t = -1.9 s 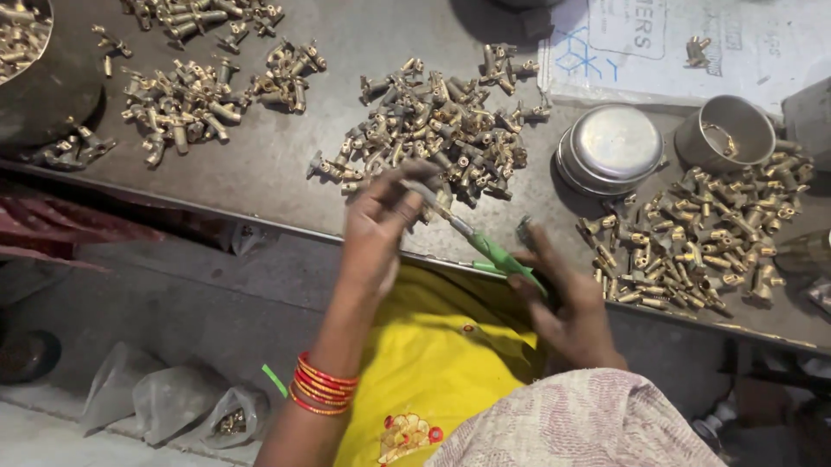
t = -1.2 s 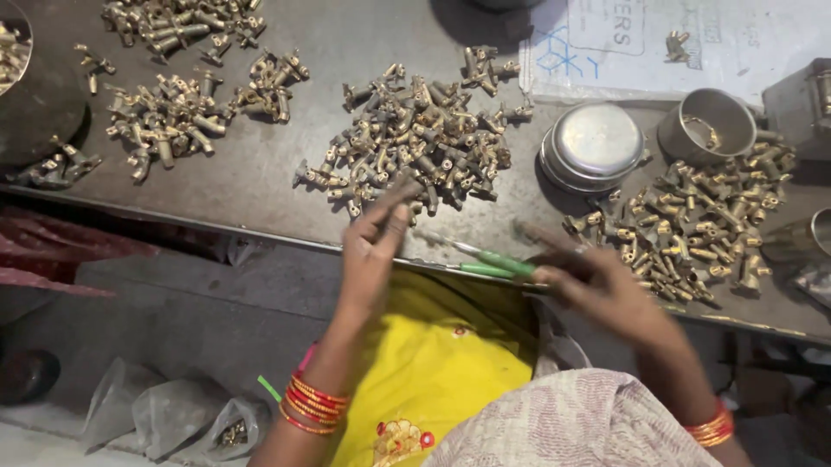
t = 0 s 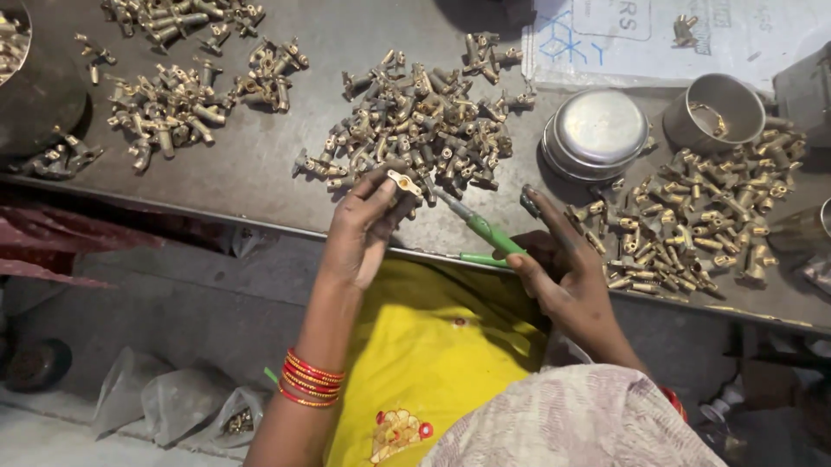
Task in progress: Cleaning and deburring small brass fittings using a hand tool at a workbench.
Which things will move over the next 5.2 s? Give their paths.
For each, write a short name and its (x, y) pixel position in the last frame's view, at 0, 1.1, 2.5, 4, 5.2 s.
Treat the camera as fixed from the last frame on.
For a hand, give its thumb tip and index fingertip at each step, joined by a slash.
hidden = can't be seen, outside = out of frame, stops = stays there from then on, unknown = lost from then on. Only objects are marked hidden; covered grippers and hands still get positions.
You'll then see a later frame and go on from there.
green-handled hand tool: (488, 232) (486, 244) (467, 313) (453, 307) (454, 248)
small flanged brass fitting: (404, 183) (420, 211) (445, 247) (434, 243) (404, 196)
left hand: (389, 184)/(397, 166) (422, 207)/(424, 174) (480, 235)/(479, 234) (465, 234)/(469, 232) (397, 177)/(401, 160)
right hand: (512, 259)/(535, 193) (510, 271)/(518, 217) (510, 263)/(496, 191) (486, 236)/(489, 161) (478, 281)/(506, 207)

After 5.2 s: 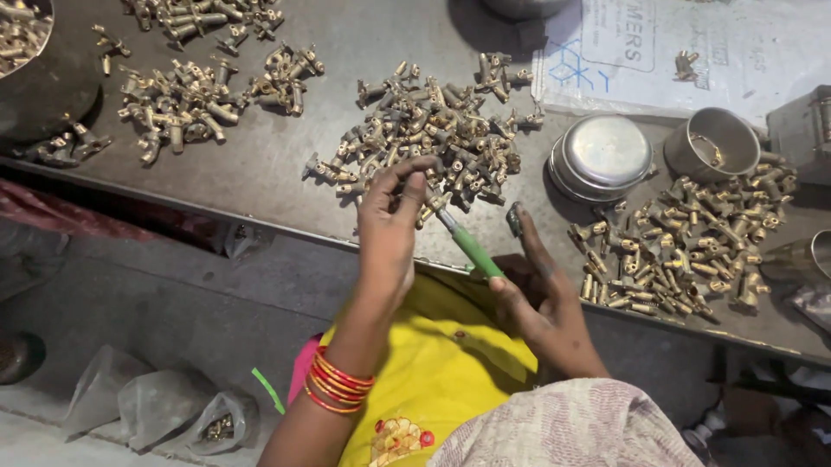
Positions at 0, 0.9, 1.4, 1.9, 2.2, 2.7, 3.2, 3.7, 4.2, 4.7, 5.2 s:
green-handled hand tool: (473, 249) (499, 273) (497, 252) (556, 226) (600, 181) (509, 217) (508, 229) (492, 248) (498, 256) (485, 278) (484, 337)
small flanged brass fitting: (426, 196) (374, 155) (426, 182) (492, 195) hidden hidden hidden hidden hidden hidden hidden
small flanged brass fitting: hidden hidden hidden hidden hidden (435, 154) (442, 178) (424, 205) (419, 236) (448, 227) (480, 261)
left hand: (420, 176)/(425, 161) (385, 167)/(368, 126) (426, 185)/(424, 148) (434, 184)/(438, 162) (420, 107)/(401, 98) (425, 150)/(427, 138) (440, 183)/(435, 157) (432, 203)/(433, 176) (413, 247)/(426, 209) (468, 210)/(476, 198) (509, 256)/(511, 261)
right hand: (495, 283)/(525, 212) (528, 280)/(501, 242) (520, 285)/(543, 219) (588, 242)/(599, 180) (615, 194)/(663, 146) (531, 247)/(562, 187) (520, 256)/(535, 192) (514, 274)/(520, 216) (523, 275)/(534, 216) (508, 280)/(500, 216) (474, 267)/(535, 173)

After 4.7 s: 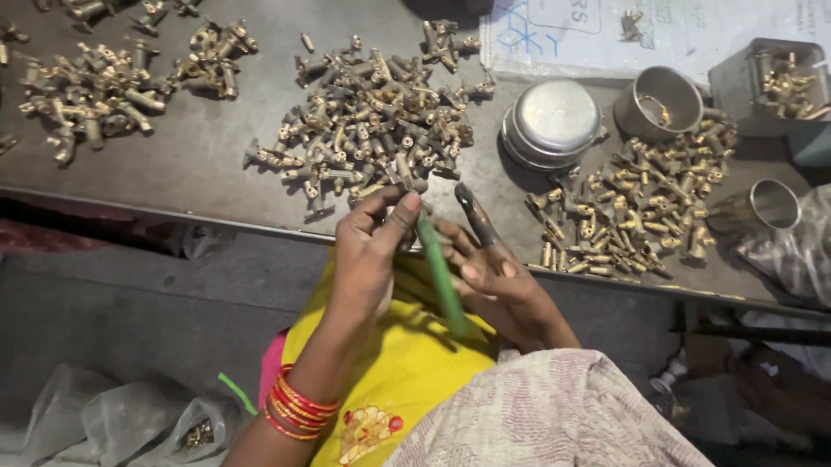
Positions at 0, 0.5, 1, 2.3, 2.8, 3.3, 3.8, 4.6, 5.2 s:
green-handled hand tool: (439, 270) (442, 330) (431, 333) (415, 246) (432, 235) (447, 257) (438, 244) (515, 186) (445, 221)
small flanged brass fitting: (396, 221) (433, 252) (428, 256) (368, 195) (381, 183) (366, 169) (376, 186) hidden hidden
left hand: (415, 202)/(424, 188) (461, 245)/(465, 249) (457, 245)/(461, 251) (334, 165)/(359, 158) (373, 173)/(382, 146) (352, 181)/(343, 138) (373, 186)/(371, 152) (397, 148)/(392, 144) (370, 167)/(375, 146)
right hand: (461, 270)/(452, 204) (428, 259)/(477, 159) (429, 241)/(434, 176) (433, 275)/(455, 196) (452, 258)/(474, 174) (470, 260)/(441, 236) (461, 265)/(477, 188) (533, 214)/(568, 154) (463, 246)/(481, 173)

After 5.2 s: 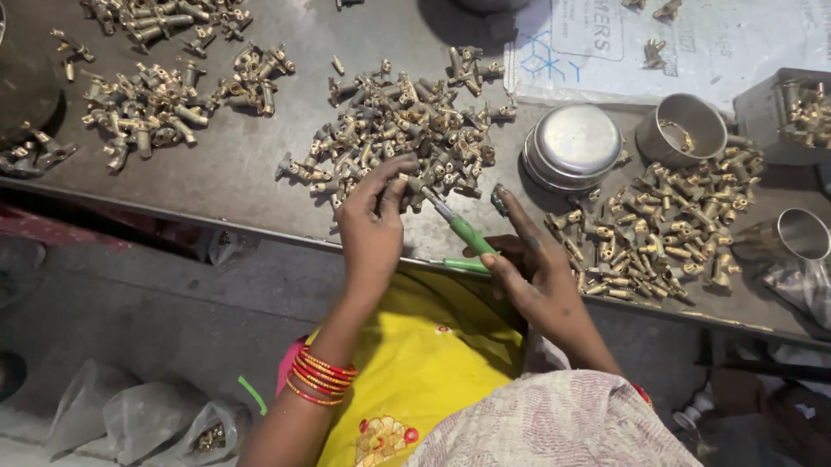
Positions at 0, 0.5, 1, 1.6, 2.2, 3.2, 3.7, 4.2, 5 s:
green-handled hand tool: (470, 235) (471, 238) (474, 259) (455, 316) (462, 328) (447, 330) (460, 254) (451, 246) (469, 261)
small flanged brass fitting: (412, 187) (410, 200) (395, 241) (432, 246) (452, 255) (411, 221) (394, 206) (406, 198) (405, 188)
left hand: (400, 181)/(406, 162) (411, 193)/(408, 161) (411, 248)/(414, 215) (459, 234)/(465, 235) (479, 243)/(490, 247) (467, 238)/(476, 242) (415, 195)/(410, 192) (375, 168)/(396, 160) (399, 191)/(400, 153)
right hand: (487, 260)/(507, 190) (483, 261)/(486, 205) (490, 280)/(510, 213) (470, 275)/(498, 192) (465, 242)/(506, 153) (474, 225)/(475, 150) (476, 280)/(511, 205) (470, 278)/(509, 199) (493, 264)/(485, 213)

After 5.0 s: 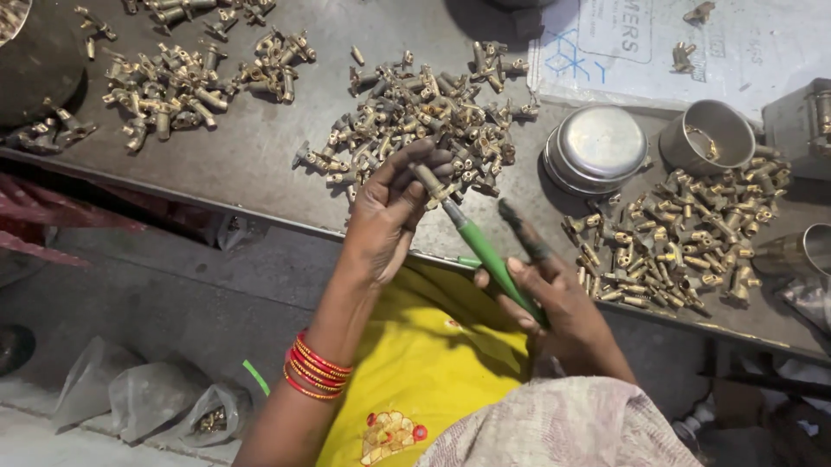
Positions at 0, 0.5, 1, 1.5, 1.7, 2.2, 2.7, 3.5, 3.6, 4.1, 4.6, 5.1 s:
green-handled hand tool: (490, 259) (487, 266) (484, 254) (597, 207) (559, 212) (501, 233) (511, 241) (504, 251) (507, 254) (506, 271) (524, 262) (519, 261)
small flanged brass fitting: (431, 183) (363, 146) (431, 201) hidden hidden hidden hidden hidden hidden hidden hidden hidden
small flanged brass fitting: hidden hidden hidden hidden hidden (435, 186) (411, 234) (441, 235) (444, 236) (451, 218) (449, 231) (457, 223)
left hand: (425, 185)/(428, 147) (353, 148)/(337, 103) (428, 200)/(429, 171) (455, 171)/(445, 154) (455, 170)/(447, 165) (425, 169)/(435, 167) (406, 228)/(408, 217) (416, 230)/(447, 218) (414, 225)/(448, 217) (429, 216)/(443, 206) (446, 233)/(444, 229) (456, 199)/(448, 210)
right hand: (515, 264)/(508, 213) (516, 277)/(517, 216) (509, 283)/(528, 221) (612, 212)/(657, 162) (573, 240)/(613, 185) (521, 261)/(548, 199) (529, 266)/(557, 204) (529, 281)/(551, 222) (531, 284)/(555, 227) (527, 298)/(549, 236) (548, 280)/(543, 225) (547, 285)/(553, 226)

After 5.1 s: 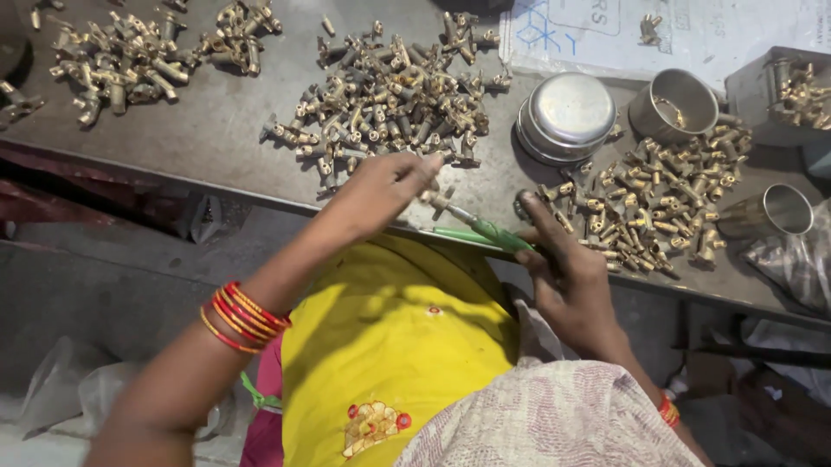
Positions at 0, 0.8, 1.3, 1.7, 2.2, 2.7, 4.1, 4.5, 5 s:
green-handled hand tool: (497, 235) (482, 241) (468, 236) (433, 291) (440, 328) (423, 338) (434, 251) (453, 248) (463, 248)
small flanged brass fitting: (434, 198) (411, 171) (408, 215) (421, 218) (433, 244) hidden (374, 181) (395, 174) (401, 174)
left hand: (432, 173)/(425, 186) (418, 170)/(420, 138) (430, 205)/(436, 187) (449, 209)/(455, 208) (464, 236)/(465, 242) (458, 240)/(461, 245) (339, 145)/(370, 141) (379, 163)/(384, 137) (398, 175)/(401, 141)
right hand: (527, 257)/(531, 197) (507, 261)/(524, 206) (485, 264)/(516, 196) (464, 255)/(498, 158) (437, 231)/(484, 157) (434, 228)/(431, 181) (451, 273)/(471, 198) (470, 265)/(483, 195) (484, 252)/(476, 196)

